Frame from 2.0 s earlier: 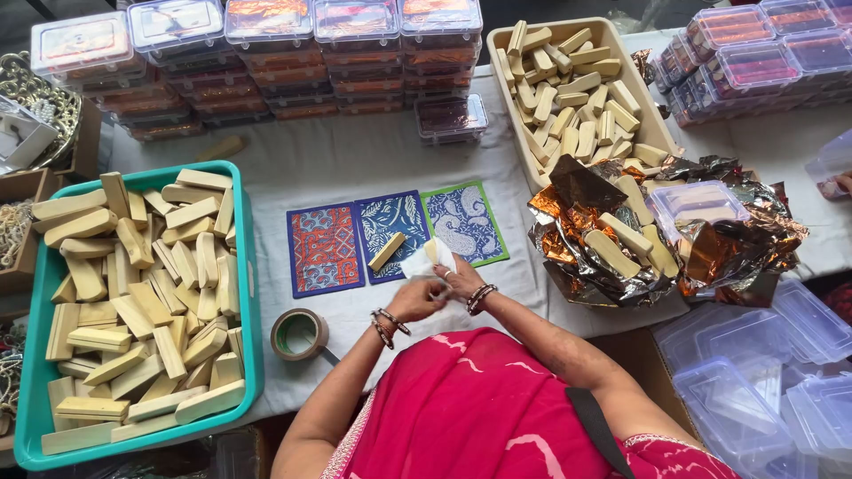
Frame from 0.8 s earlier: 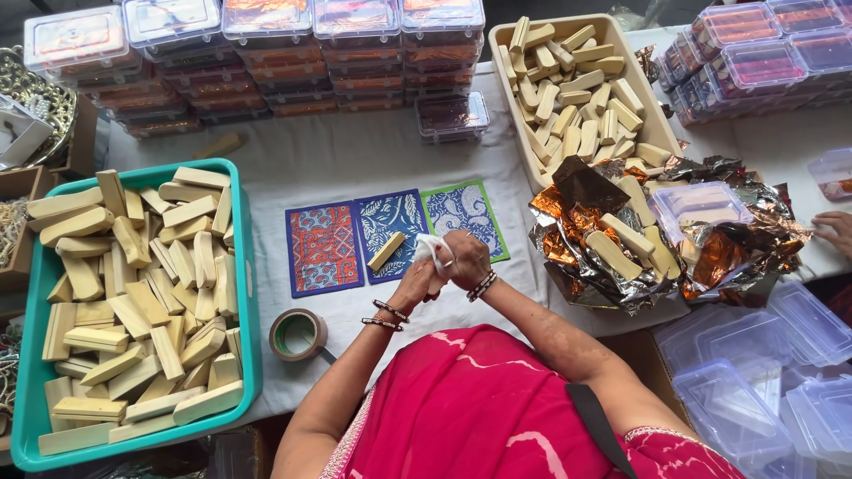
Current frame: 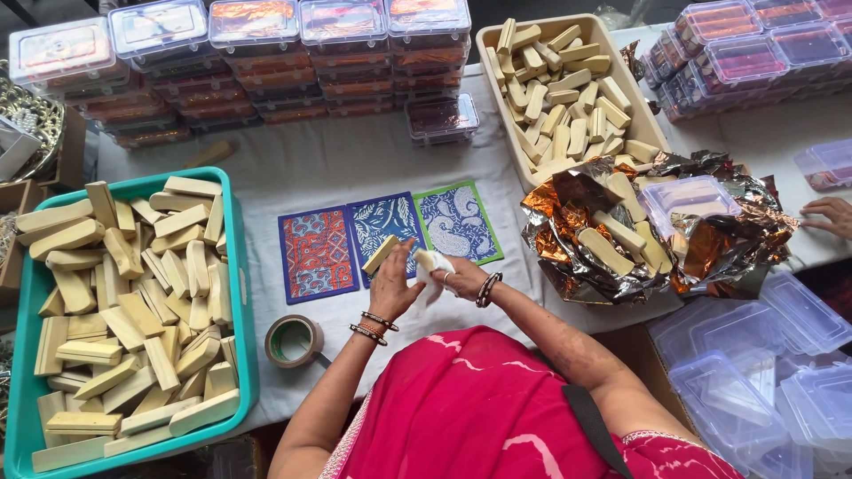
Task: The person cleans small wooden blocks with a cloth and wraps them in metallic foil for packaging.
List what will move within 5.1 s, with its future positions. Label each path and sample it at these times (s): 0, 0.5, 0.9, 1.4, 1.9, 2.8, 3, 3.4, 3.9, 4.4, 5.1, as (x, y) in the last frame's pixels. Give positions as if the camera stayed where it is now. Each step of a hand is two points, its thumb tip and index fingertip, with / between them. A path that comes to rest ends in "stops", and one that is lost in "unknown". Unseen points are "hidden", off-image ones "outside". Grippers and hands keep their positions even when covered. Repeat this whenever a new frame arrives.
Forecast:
white cloth: (431, 270) (452, 245) (457, 254) (453, 240) (442, 227) (456, 289) (455, 287) (464, 283) (454, 256) (510, 236) (522, 244)
pale wooden block: (426, 261) (434, 272) (392, 252) (410, 250) (451, 257) (418, 247) (418, 250) (429, 252) (403, 253) (390, 257) (416, 260)
grooved tan wooden block: (381, 254) (381, 254) (381, 254) (421, 253) (468, 271) (436, 255) (436, 260) (444, 257) (422, 259) (409, 262) (433, 263)
left hand: (423, 283)/(410, 240) (430, 287)/(416, 279) (382, 266)/(370, 250) (420, 265)/(418, 268) (461, 282)/(464, 281) (436, 265)/(435, 261) (430, 258)/(432, 263) (435, 267)/(430, 262) (422, 261)/(422, 264) (410, 264)/(411, 268) (433, 270)/(435, 276)
right hand: (434, 274)/(430, 270) (441, 245)/(458, 246) (456, 286)/(462, 255) (453, 251)/(460, 237) (465, 221)/(453, 220) (447, 259)/(438, 264) (440, 267)/(433, 266) (442, 266)/(443, 265) (456, 253)/(461, 249) (492, 263)/(510, 234) (437, 284)/(437, 261)

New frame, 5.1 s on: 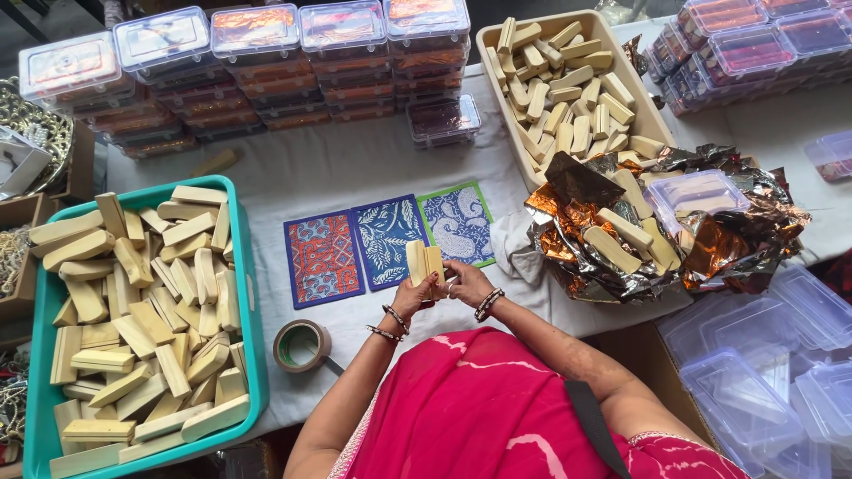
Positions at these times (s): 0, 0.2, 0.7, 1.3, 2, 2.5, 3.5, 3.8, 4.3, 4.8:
pale wooden block: (417, 263) (421, 264) (410, 242) (407, 256) (406, 264) (411, 263) (412, 248) (432, 278) (428, 279) (419, 288)
grooved tan wooden block: (434, 266) (440, 269) (474, 203) (460, 246) (484, 239) stops
pale wooden block: hidden hidden hidden hidden hidden hidden (500, 205) (438, 255) (424, 271) (416, 277)
left hand: (434, 273)/(437, 278) (435, 273)/(438, 279) (419, 243)/(428, 245) (408, 254)/(418, 276) (410, 262)/(422, 270) (416, 262)/(427, 271) (420, 254)/(422, 252) (444, 277)/(446, 265) (430, 293)/(417, 268) (410, 303)/(399, 275)
right hand: (438, 287)/(437, 264) (440, 292)/(441, 265) (478, 217)/(477, 192) (467, 251)/(466, 242) (500, 188)/(504, 174) (547, 142)/(550, 130) (515, 206)/(512, 177) (452, 269)/(442, 248) (470, 267)/(466, 241) (480, 268)/(490, 232)

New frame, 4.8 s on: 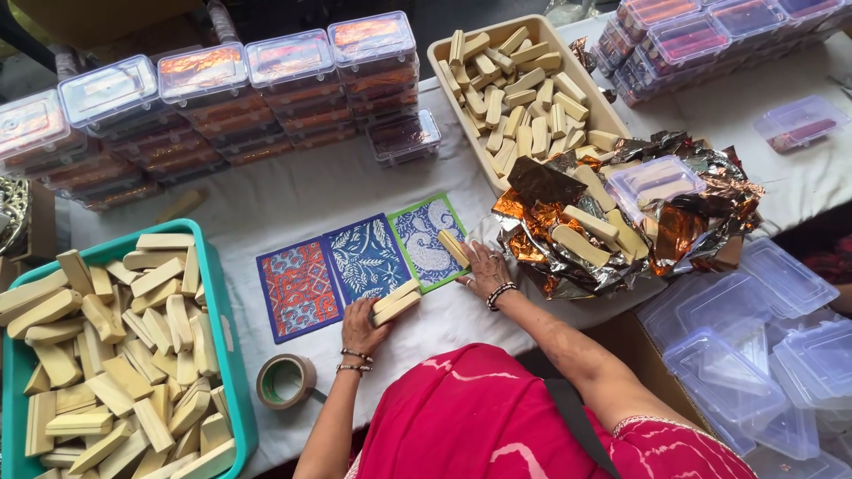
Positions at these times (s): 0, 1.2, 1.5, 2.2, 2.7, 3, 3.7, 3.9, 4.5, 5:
white cloth: (491, 249) (436, 252) (386, 266) (370, 277) (370, 264) (358, 285) (355, 272) (353, 275) (414, 258) (412, 264)
pale wooden block: (398, 307) (416, 294) (398, 305) (389, 300) (383, 297) (401, 277) (404, 278) (401, 281) (390, 287) (391, 283)
pale wooden block: (394, 297) (409, 289) (391, 300) (383, 295) (378, 292) (398, 272) (400, 272) (396, 274) (384, 280) (384, 271)
left hand: (391, 324)/(376, 297) (417, 317)/(395, 293) (399, 322)/(382, 297) (380, 314)/(366, 289) (382, 312)/(369, 285) (383, 310)/(363, 284) (384, 313)/(360, 283) (381, 311)/(358, 283) (384, 309)/(364, 284) (385, 297)/(363, 278)
right hand: (457, 279)/(461, 242) (438, 271)/(427, 259) (401, 294)/(394, 279) (384, 297)/(375, 282) (378, 284)/(372, 269) (378, 307)/(363, 288) (380, 293)/(363, 281) (386, 301)/(359, 290) (450, 285)/(438, 268) (433, 282)/(430, 247)

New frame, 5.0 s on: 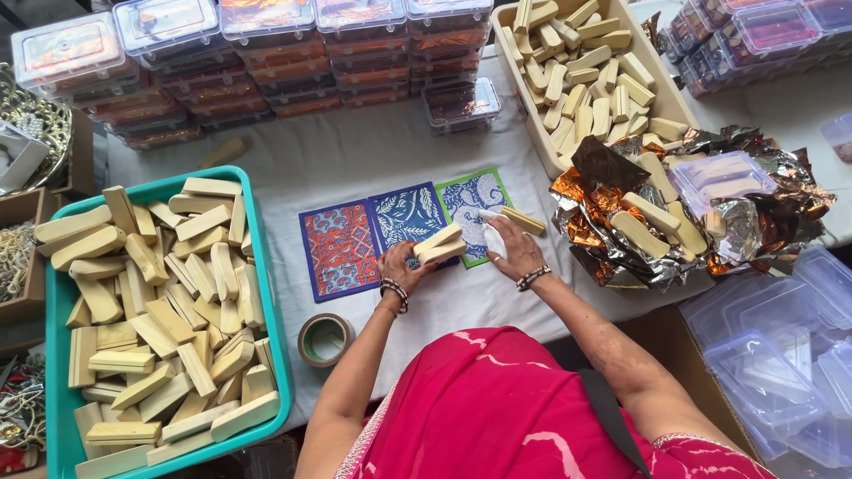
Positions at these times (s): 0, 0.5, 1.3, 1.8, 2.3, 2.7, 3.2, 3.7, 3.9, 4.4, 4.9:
white cloth: (493, 234) (507, 246) (507, 246) (507, 246) (507, 246) (495, 231) (515, 232) (424, 245) (432, 242) (430, 237) (461, 231)
pale wooden block: (443, 251) (445, 252) (415, 212) (429, 216) (435, 220) (433, 238) (433, 259) (436, 268) (437, 271) (432, 273) (449, 266)
pale wooden block: (437, 239) (456, 214) (479, 200) (454, 214) (445, 221) (426, 232) (428, 249) (431, 260) (432, 264) (427, 266) (444, 257)
left hand: (436, 265)/(415, 244) (447, 248)/(436, 223) (391, 217)/(386, 211) (436, 237)/(419, 209) (450, 238)/(428, 212) (433, 255)/(419, 223) (425, 274)/(411, 239) (433, 279)/(418, 258) (440, 279)/(424, 257) stops
right hand: (489, 255)/(490, 219) (477, 219)/(483, 184) (508, 200)/(507, 194) (465, 235)/(466, 218) (452, 243)/(453, 233) (485, 255)/(484, 230) (523, 253)/(515, 239) (435, 271)/(425, 254) (451, 260)/(439, 242) (437, 260)/(428, 244) (474, 243)/(469, 231)

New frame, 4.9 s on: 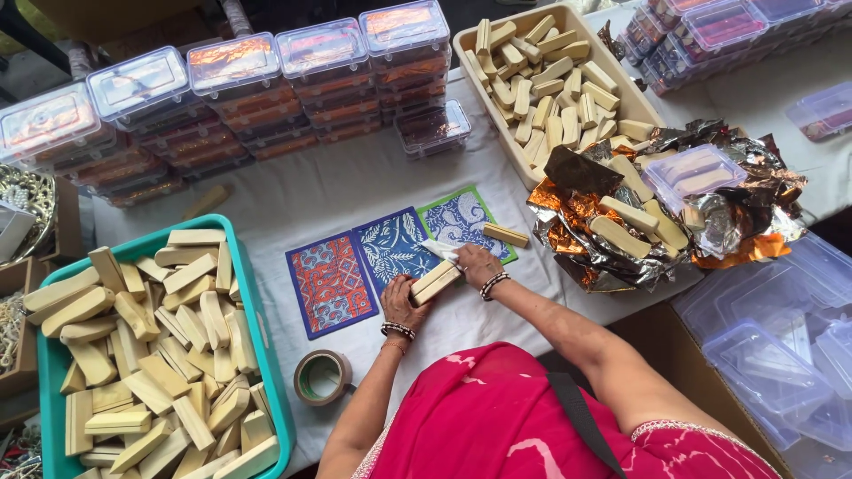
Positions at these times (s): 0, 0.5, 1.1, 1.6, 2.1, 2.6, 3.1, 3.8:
white cloth: (441, 250) (407, 272) (395, 279) (432, 252) (413, 271) (481, 246) (510, 259) (510, 259)
grooved tan wooden block: (505, 236) (505, 236) (505, 236) (505, 236) (505, 236) (505, 236) (505, 231) (520, 183)
right hand: (459, 260)/(452, 249) (433, 293)/(414, 276) (418, 295)/(408, 275) (450, 264)/(445, 252) (441, 291)/(419, 275) (506, 261)/(494, 252) (521, 241)/(522, 216) (529, 193)/(537, 179)

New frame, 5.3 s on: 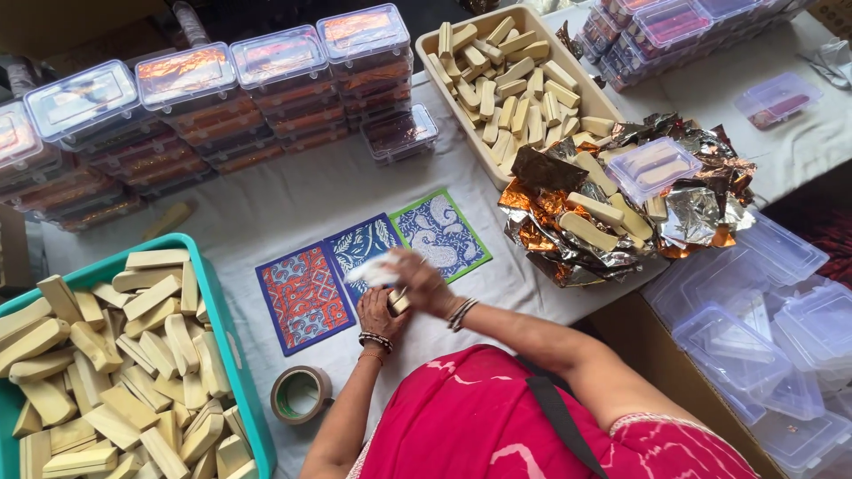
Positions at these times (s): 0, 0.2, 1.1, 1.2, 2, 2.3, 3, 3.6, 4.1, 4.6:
white cloth: (373, 271) (376, 294) (377, 299) (383, 289) (369, 298) (395, 276) (438, 266) (436, 249) (370, 294) (442, 258)
pale wooden block: (401, 303) (430, 277) (431, 278) (431, 278) (428, 279) (405, 300) (411, 294) stops
pale wooden block: (397, 295) (423, 270) (424, 272) (424, 272) (422, 272) (400, 293) (404, 286) stops
left hand: (409, 309)/(392, 287) (407, 309)/(393, 287) (406, 309)/(392, 285) (410, 308)/(393, 286) (388, 304)/(390, 283) (411, 307)/(390, 288) (408, 310)/(389, 291) (408, 307)/(389, 289) (397, 308)/(386, 287) (407, 307)/(387, 289)
right hand: (398, 279)/(386, 260) (399, 311)/(382, 289) (405, 309)/(380, 291) (406, 306)/(387, 285) (392, 313)/(380, 288) (414, 295)/(405, 268) (500, 173)/(507, 153) (457, 259)/(448, 250) (398, 308)/(380, 287) (468, 270)/(452, 254)

